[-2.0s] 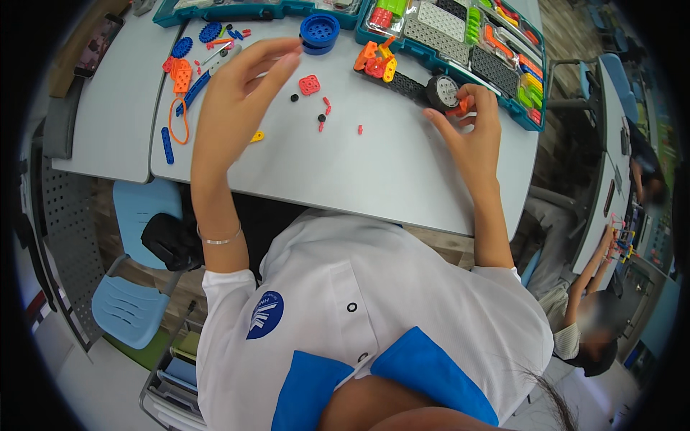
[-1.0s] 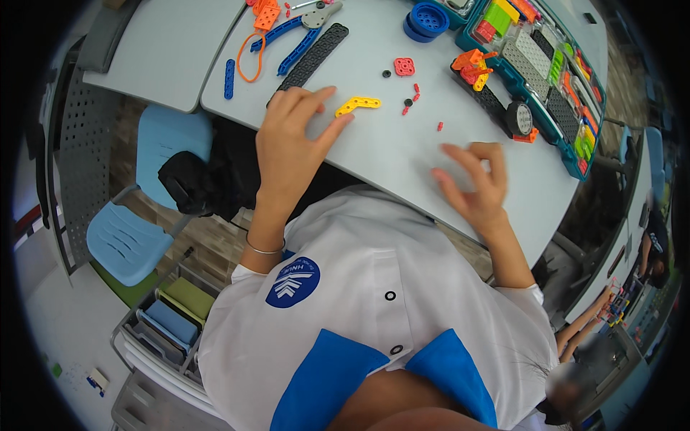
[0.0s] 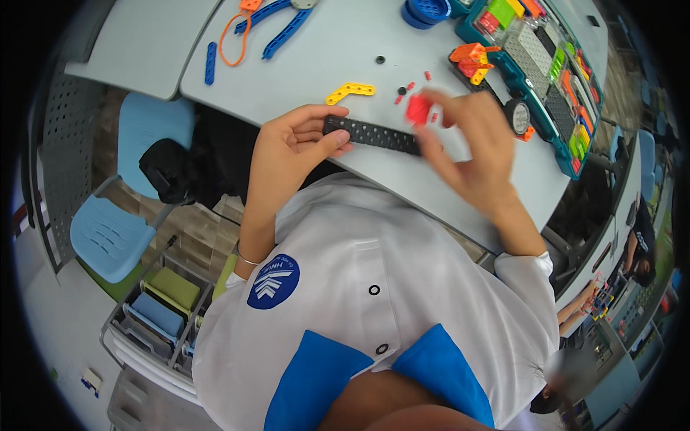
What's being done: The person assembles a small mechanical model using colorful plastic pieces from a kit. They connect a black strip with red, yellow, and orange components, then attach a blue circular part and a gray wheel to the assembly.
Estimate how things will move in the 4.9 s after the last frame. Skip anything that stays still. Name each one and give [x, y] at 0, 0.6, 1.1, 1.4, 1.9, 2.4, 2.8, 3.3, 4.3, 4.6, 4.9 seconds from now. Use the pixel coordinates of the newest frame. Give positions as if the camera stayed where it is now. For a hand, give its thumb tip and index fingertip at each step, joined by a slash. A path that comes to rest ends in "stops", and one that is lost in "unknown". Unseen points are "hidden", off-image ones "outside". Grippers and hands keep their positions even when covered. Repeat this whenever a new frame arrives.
black perforated strip: [377, 136] [425, 145] [406, 148] [401, 142] [378, 133] stops
red square plate: [418, 109] [406, 140] [383, 141] [379, 137] [376, 132] [369, 132] [393, 150] [399, 151] [305, 127] [301, 136] [314, 139]
small red pin: [411, 86] [411, 86] [411, 86] [406, 86] hidden hidden hidden hidden [393, 132] [370, 123] [354, 125]
left hand: [341, 135]/[342, 111] [379, 138]/[390, 115] [368, 154]/[373, 123] [358, 150]/[367, 124] [366, 144]/[371, 117] [364, 145]/[366, 117] [389, 166]/[392, 129] [390, 163]/[395, 131] [317, 142]/[304, 112] [331, 145]/[324, 110] [348, 141]/[343, 109]
right hand: [422, 126]/[429, 95] [405, 153]/[412, 128] [397, 155]/[402, 134] [416, 102]/[410, 85] [424, 91]/[427, 80] [425, 93]/[431, 84] [408, 140]/[391, 129] [407, 139]/[387, 134] [402, 138]/[393, 129] [381, 127]/[375, 107] [366, 123]/[357, 100]

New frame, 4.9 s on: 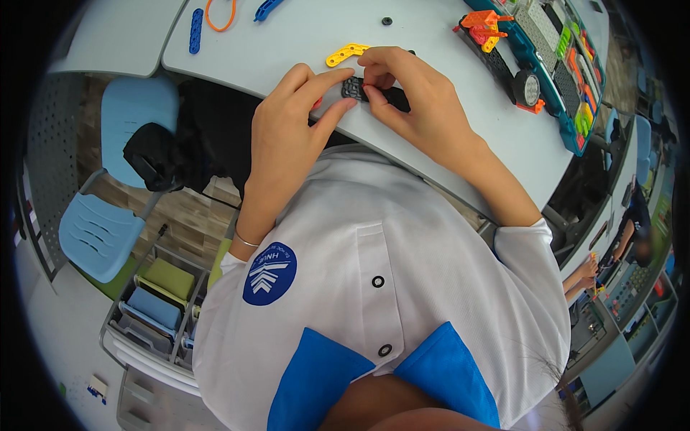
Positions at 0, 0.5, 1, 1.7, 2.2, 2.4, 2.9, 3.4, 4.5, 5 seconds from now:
black perforated strip: [395, 97] [386, 96] [389, 92] [399, 103] [393, 99] [408, 105] [365, 103] [405, 109] [433, 103] [468, 103]
red square plate: [317, 103] [318, 107] [320, 107] [322, 109] [314, 113] [313, 114] [321, 116] [324, 119] [331, 89] [376, 68]
small red pin: [363, 87] [363, 85] [362, 83] [368, 87] [373, 92] [373, 94] [370, 99] [372, 99] [396, 85] [450, 64]
small red pin: hidden hidden hidden [445, 84] [417, 93] [405, 97] [375, 108] hidden [406, 92] [426, 77]
left hand: [352, 107]/[346, 72] [352, 104]/[349, 75] [354, 104]/[351, 75] [356, 105]/[355, 78] [354, 115]/[358, 83] [356, 118]/[359, 85] [355, 117]/[358, 87] [360, 121]/[358, 93] [365, 91]/[374, 73] [379, 73]/[388, 46]
right hand: [373, 87]/[365, 61] [366, 86]/[360, 64] [373, 85]/[365, 59] [446, 77]/[446, 63] [412, 103]/[410, 93] [394, 112]/[395, 102] [390, 121]/[385, 112] [399, 136]/[387, 118] [437, 116]/[437, 99] [446, 115]/[454, 91]

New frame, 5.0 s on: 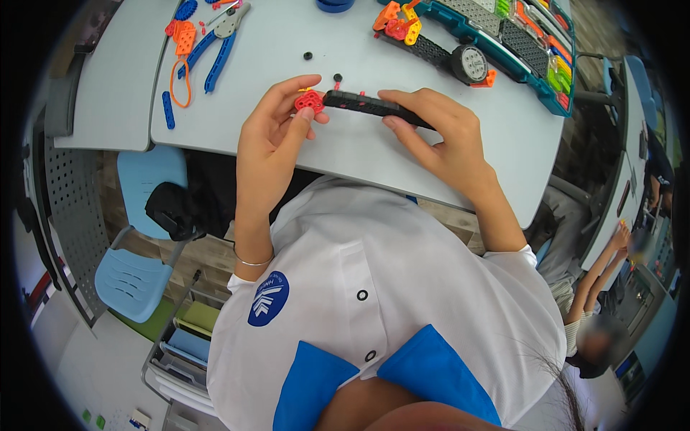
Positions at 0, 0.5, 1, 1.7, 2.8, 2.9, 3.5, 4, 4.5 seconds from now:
black perforated strip: [382, 108] [450, 64] [439, 48] [373, 113] [372, 95] [371, 93] [375, 93] [371, 101] [351, 110]
red square plate: [309, 102] [338, 105] [338, 108] [337, 105] [329, 100] [328, 98] [321, 95] [307, 93] [254, 111]
small red pin: [373, 74] [418, 36] [416, 30] [348, 78] [330, 74] [329, 73] [329, 77] [337, 91] [317, 104]
small red pin: [362, 94] [433, 45] [427, 39] [357, 73] [340, 88] [339, 87] [339, 90] [336, 103] [326, 115]
left hand: [311, 107]/[316, 78] [335, 109]/[343, 92] [340, 109]/[347, 96] [361, 99]/[366, 102] [318, 97]/[326, 76] [319, 96]/[328, 78] [309, 98]/[318, 87] [298, 94]/[304, 90] [245, 116]/[250, 104]
right hand: [390, 123]/[387, 98] [443, 83]/[452, 42] [445, 65]/[444, 30] [373, 128]/[384, 101] [384, 115]/[374, 83] [382, 114]/[373, 81] [385, 110]/[379, 80] [381, 117]/[371, 90] [367, 120]/[358, 96]

